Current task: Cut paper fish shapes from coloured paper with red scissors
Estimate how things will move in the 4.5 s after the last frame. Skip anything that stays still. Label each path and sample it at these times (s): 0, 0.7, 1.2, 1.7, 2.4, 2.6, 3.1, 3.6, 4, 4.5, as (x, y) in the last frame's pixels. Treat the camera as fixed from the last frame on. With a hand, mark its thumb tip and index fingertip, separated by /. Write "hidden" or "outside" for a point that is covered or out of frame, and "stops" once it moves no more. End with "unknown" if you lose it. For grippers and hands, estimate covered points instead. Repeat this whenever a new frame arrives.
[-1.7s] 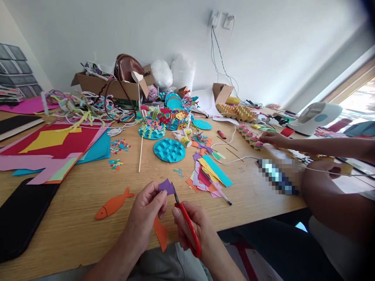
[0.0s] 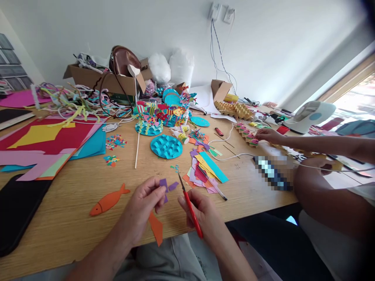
red-handled scissors: (190, 207) (166, 196) (171, 187) (170, 181) (165, 210) (165, 211) (166, 212) (167, 211) (167, 212) (167, 215)
small purple paper piece: (163, 187) (140, 179) (151, 181) (151, 181) (153, 178) (154, 179) (153, 179) (151, 180) (150, 180) (153, 186)
left hand: (165, 187)/(162, 194) (143, 182)/(143, 184) (154, 183)/(153, 186) (153, 182)/(153, 191) (155, 179)/(157, 188) (156, 180)/(157, 189) (153, 181)/(153, 189) (150, 180)/(151, 187) (153, 180)/(153, 189) (154, 185)/(153, 197)
right hand: (177, 197)/(186, 209) (170, 197)/(167, 196) (155, 189)/(163, 187) (156, 182)/(164, 183) (154, 198)/(162, 209) (154, 199)/(164, 211) (155, 200)/(165, 213) (155, 203)/(167, 215) stops

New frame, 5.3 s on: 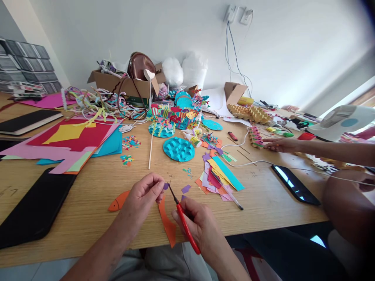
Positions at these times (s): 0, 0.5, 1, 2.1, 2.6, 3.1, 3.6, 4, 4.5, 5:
red-handled scissors: (183, 219) (183, 220) (184, 219) (184, 220) (184, 221) (184, 221) (182, 217) (194, 211) (201, 211) (205, 212)
small purple paper piece: (166, 186) (168, 188) (171, 188) (168, 186) (169, 188) (167, 187) (159, 190) hidden hidden hidden
left hand: (166, 183)/(166, 190) (170, 188)/(170, 196) (173, 189)/(172, 198) (169, 185)/(169, 195) (169, 189)/(169, 197) (166, 186)/(164, 195) (157, 186)/(153, 197) (128, 158)/(123, 163) (129, 157)/(130, 154) (162, 198)/(165, 201)
right hand: (170, 210)/(185, 223) (172, 210)/(183, 222) (172, 209)/(185, 221) (170, 209)/(182, 223) (173, 210)/(184, 223) (173, 211)/(183, 225) (172, 208)/(184, 221) (185, 201)/(196, 214) (192, 200)/(200, 213) (194, 202)/(204, 215)

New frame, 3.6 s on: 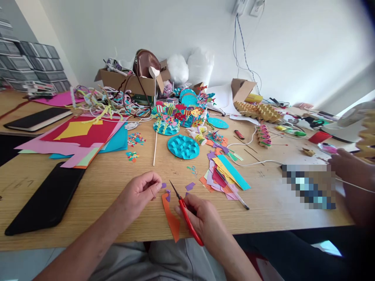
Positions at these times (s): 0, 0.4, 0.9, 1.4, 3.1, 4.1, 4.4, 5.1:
red-handled scissors: (186, 214) (198, 209) (206, 209) (209, 210) hidden (234, 211) (230, 208) (222, 196)
left hand: (161, 182)/(158, 192) (133, 154)/(129, 158) (135, 153)/(135, 150) (167, 194)/(170, 197) (224, 134)/(223, 130) (190, 187)/(193, 186) (190, 182)/(191, 186) (183, 183)/(186, 183)
right hand: (177, 205)/(188, 218) (189, 198)/(200, 212) (196, 198)/(205, 211) (199, 199)/(209, 212) unknown

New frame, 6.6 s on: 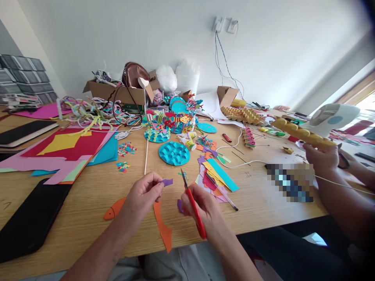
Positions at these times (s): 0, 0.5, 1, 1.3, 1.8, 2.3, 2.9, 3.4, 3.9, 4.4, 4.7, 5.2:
red-handled scissors: (192, 205) (187, 217) (186, 215) (184, 213) (181, 217) (184, 219) (185, 221) (184, 221) (184, 222) (186, 223) stops
short purple paper strip: (168, 182) (175, 180) (176, 182) (170, 184) (166, 185) (168, 190) (169, 193) (166, 192) (167, 192) (167, 193) (166, 192) (168, 197)
left hand: (166, 183)/(165, 189) (172, 182)/(175, 187) (174, 185)/(174, 190) (171, 184)/(172, 190) (169, 187)/(169, 192) (171, 192)/(171, 197) (170, 190)/(170, 196) (168, 189)/(169, 196) (171, 194)/(170, 204) (170, 194)/(170, 203) (168, 191)/(168, 199) (171, 196)/(170, 204)
right hand: (178, 196)/(187, 205) (173, 205)/(180, 218) (174, 204)/(182, 218) (173, 202)/(183, 218) (168, 207)/(179, 219) (170, 210)/(182, 222) (171, 212)/(184, 225) (169, 212)/(184, 226) (171, 214)/(183, 226) (171, 216)/(186, 227) (171, 217)/(187, 229) (172, 217)/(184, 230)

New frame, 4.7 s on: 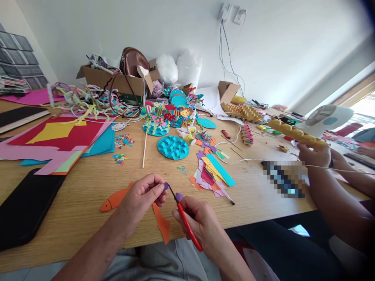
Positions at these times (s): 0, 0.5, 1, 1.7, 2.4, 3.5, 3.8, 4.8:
left hand: (167, 185)/(167, 193) (170, 190)/(169, 198) (168, 187)/(166, 195) (168, 184)/(166, 187) (170, 188)/(169, 192) (169, 189)/(169, 196) (168, 190)/(167, 196) (169, 191)/(168, 200)

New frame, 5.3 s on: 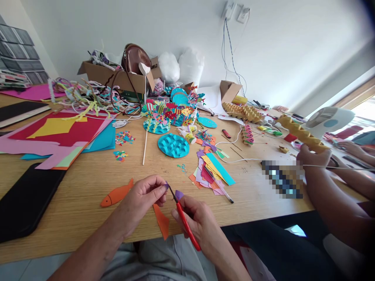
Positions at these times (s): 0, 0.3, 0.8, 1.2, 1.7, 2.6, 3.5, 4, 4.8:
red-handled scissors: (183, 217) (183, 217) (181, 198) (183, 203) (184, 204) (186, 208) (180, 179) (185, 200) (182, 209)
short purple paper strip: (166, 187) (165, 185) (153, 180) (167, 173) (172, 177) (169, 179) (168, 186) (165, 179) (167, 182)
left hand: (169, 187)/(168, 195) (167, 185)/(166, 193) (158, 178)/(154, 188) (169, 175)/(169, 179) (174, 178)/(174, 182) (170, 179)/(171, 183) (170, 184)/(170, 191) (169, 179)/(168, 186) (169, 183)/(170, 188)
right hand: (171, 209)/(181, 221) (170, 209)/(182, 220) (171, 191)/(180, 202) (173, 192)/(181, 204) (174, 196)/(181, 206) (172, 200)/(183, 211) (169, 186)/(176, 183) (170, 192)/(181, 199) (166, 204)/(182, 211)

